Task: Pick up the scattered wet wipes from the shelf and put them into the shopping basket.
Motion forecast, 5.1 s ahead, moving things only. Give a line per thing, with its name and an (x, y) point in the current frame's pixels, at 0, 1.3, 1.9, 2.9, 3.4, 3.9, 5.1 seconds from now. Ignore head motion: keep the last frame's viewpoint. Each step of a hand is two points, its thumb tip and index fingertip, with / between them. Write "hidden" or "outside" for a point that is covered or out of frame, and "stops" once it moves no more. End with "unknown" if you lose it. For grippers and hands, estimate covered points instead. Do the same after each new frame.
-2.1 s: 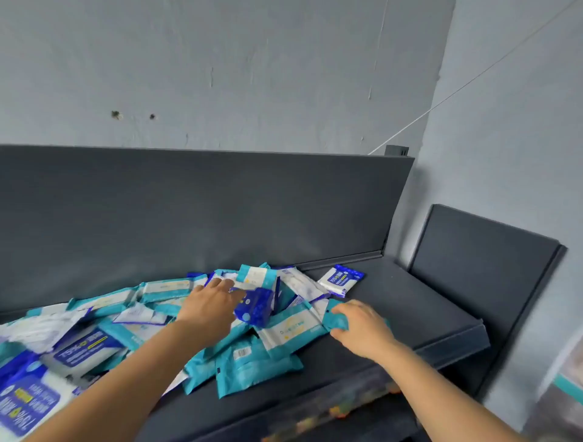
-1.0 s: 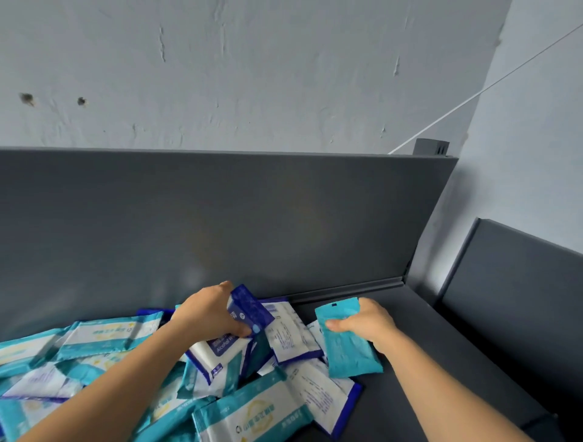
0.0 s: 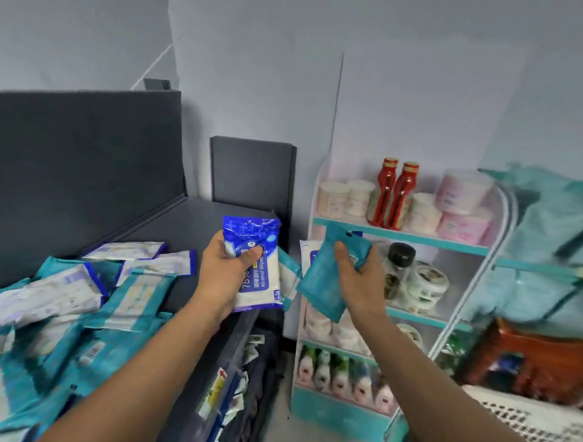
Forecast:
blue and white wipe packs bunch: (253, 264) outside outside outside hidden hidden hidden
teal and white wipe packs bunch: (330, 272) outside outside outside stops
left hand: (260, 248)/(248, 237) outside/(558, 438) outside outside outside outside (90, 288)/(47, 274)
right hand: (338, 241)/(346, 246) outside outside outside/(561, 433) outside/(407, 401) (229, 367)/(210, 327) (124, 259)/(139, 238)

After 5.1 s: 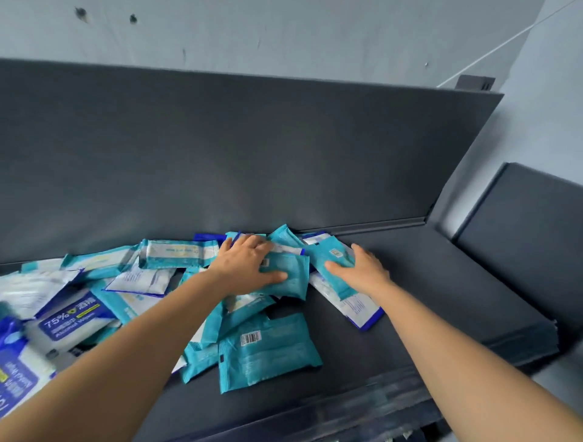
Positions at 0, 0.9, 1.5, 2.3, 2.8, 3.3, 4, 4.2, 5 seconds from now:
teal and white wipe packs bunch: (284, 275) (331, 271) outside hidden hidden outside hidden hidden hidden
teal and blue wipe packs bunch: (332, 264) (400, 273) hidden hidden hidden hidden hidden hidden hidden
left hand: (287, 272)/(274, 239) (329, 254)/(318, 256) outside unknown
right hand: (326, 261)/(352, 245) (389, 276)/(416, 274) unknown

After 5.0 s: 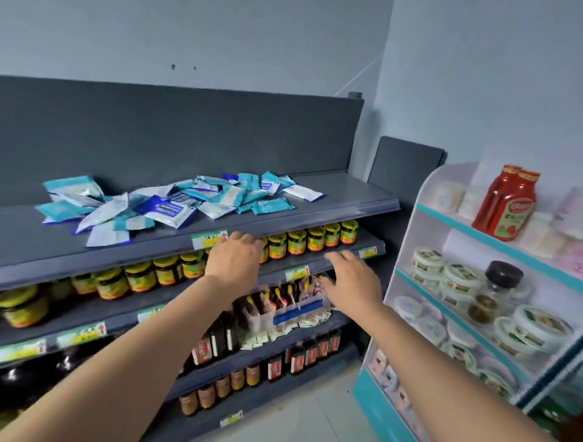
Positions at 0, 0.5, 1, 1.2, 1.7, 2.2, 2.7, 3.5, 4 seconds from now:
teal and white wipe packs bunch: hidden (231, 190) (240, 188) (247, 180) (275, 181) (279, 176) (287, 157) (365, 228) (509, 405)
teal barcoded wipe packs bunch: (272, 206) (272, 206) (264, 210) (273, 207) (298, 195) (305, 184) (317, 171) (407, 237) outside
left hand: (253, 257)/(258, 246) (225, 211)/(226, 205) (246, 197)/(231, 194) (241, 182)/(238, 182) (272, 188)/(268, 178) (280, 184)/(273, 175) (288, 156)/(284, 150) (371, 226)/(370, 219) (514, 398)/(507, 380)
right hand: (321, 271)/(325, 250) (276, 215)/(280, 201) (268, 208)/(269, 201) (270, 209)/(281, 202) (293, 195)/(308, 191) (300, 184)/(314, 180) (314, 171)/(326, 169) (399, 237)/(414, 235) outside

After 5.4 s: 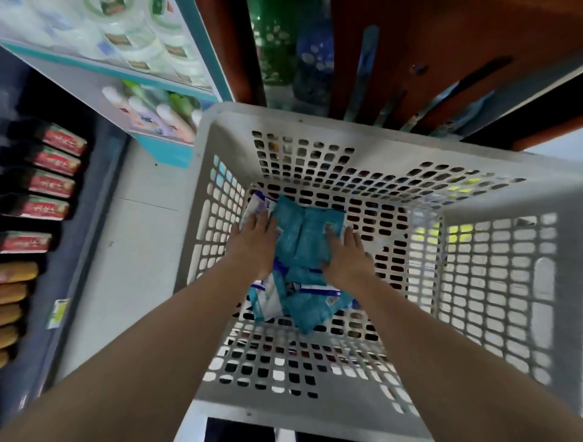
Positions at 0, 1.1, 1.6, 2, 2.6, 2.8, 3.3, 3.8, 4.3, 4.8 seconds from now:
right hand: (325, 265)/(332, 224) outside unknown

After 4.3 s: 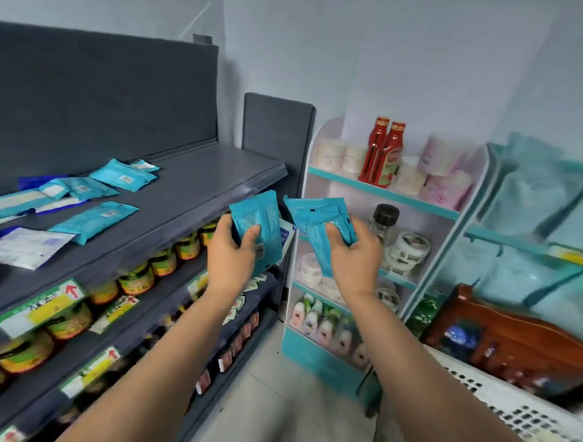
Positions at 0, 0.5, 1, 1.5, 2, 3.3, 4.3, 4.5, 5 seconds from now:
teal wipe packs bunch: (259, 231) (452, 340) (477, 403) outside outside hidden hidden hidden hidden
teal wipe packs bunch: (321, 230) (506, 350) (520, 423) outside outside hidden hidden hidden hidden
blue alcohol wipe packs bunch: (32, 247) (32, 247) (32, 247) (32, 247) (32, 247) (32, 247) (32, 247) (32, 247) (39, 217)
teal white-label wipe packs bunch: (94, 221) (94, 221) (94, 221) (94, 221) (94, 221) (94, 221) (94, 221) (94, 221) (73, 217)
left hand: (254, 222)/(249, 216) (440, 329)/(431, 324) (480, 399)/(474, 383) outside outside (363, 408)/(356, 382) (55, 280)/(42, 257) (50, 251)/(32, 238) (40, 202)/(25, 216)
right hand: (331, 225)/(334, 231) (514, 347)/(515, 350) (531, 419)/(534, 423) outside outside (420, 387)/(405, 355) (154, 248)/(148, 214) (124, 227)/(118, 198) (83, 210)/(84, 211)

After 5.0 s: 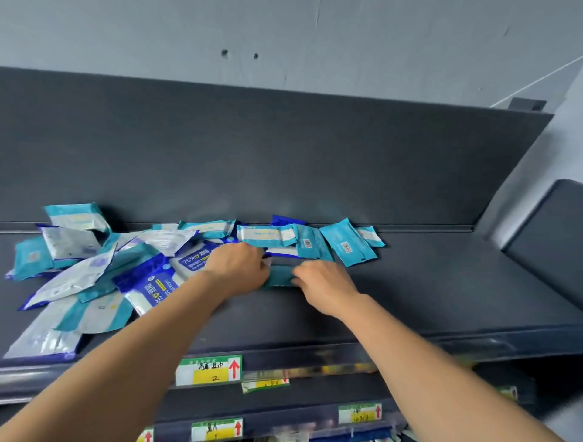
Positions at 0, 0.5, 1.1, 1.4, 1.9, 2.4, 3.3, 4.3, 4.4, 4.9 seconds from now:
blue alcohol wipe packs bunch: (261, 264) (280, 240) (278, 232) (281, 213) (338, 274) outside hidden outside outside hidden
teal white-label wipe packs bunch: (282, 276) (308, 232) (320, 233) (317, 228) (388, 306) outside hidden hidden hidden hidden
left hand: (267, 254)/(254, 259) (263, 224)/(255, 218) (272, 231)/(264, 230) (277, 213)/(265, 216) (331, 276)/(327, 274) outside unknown
right hand: (292, 275)/(294, 272) (306, 232)/(315, 234) (327, 243)/(321, 234) (333, 236)/(332, 232) (409, 308)/(401, 312) outside unknown

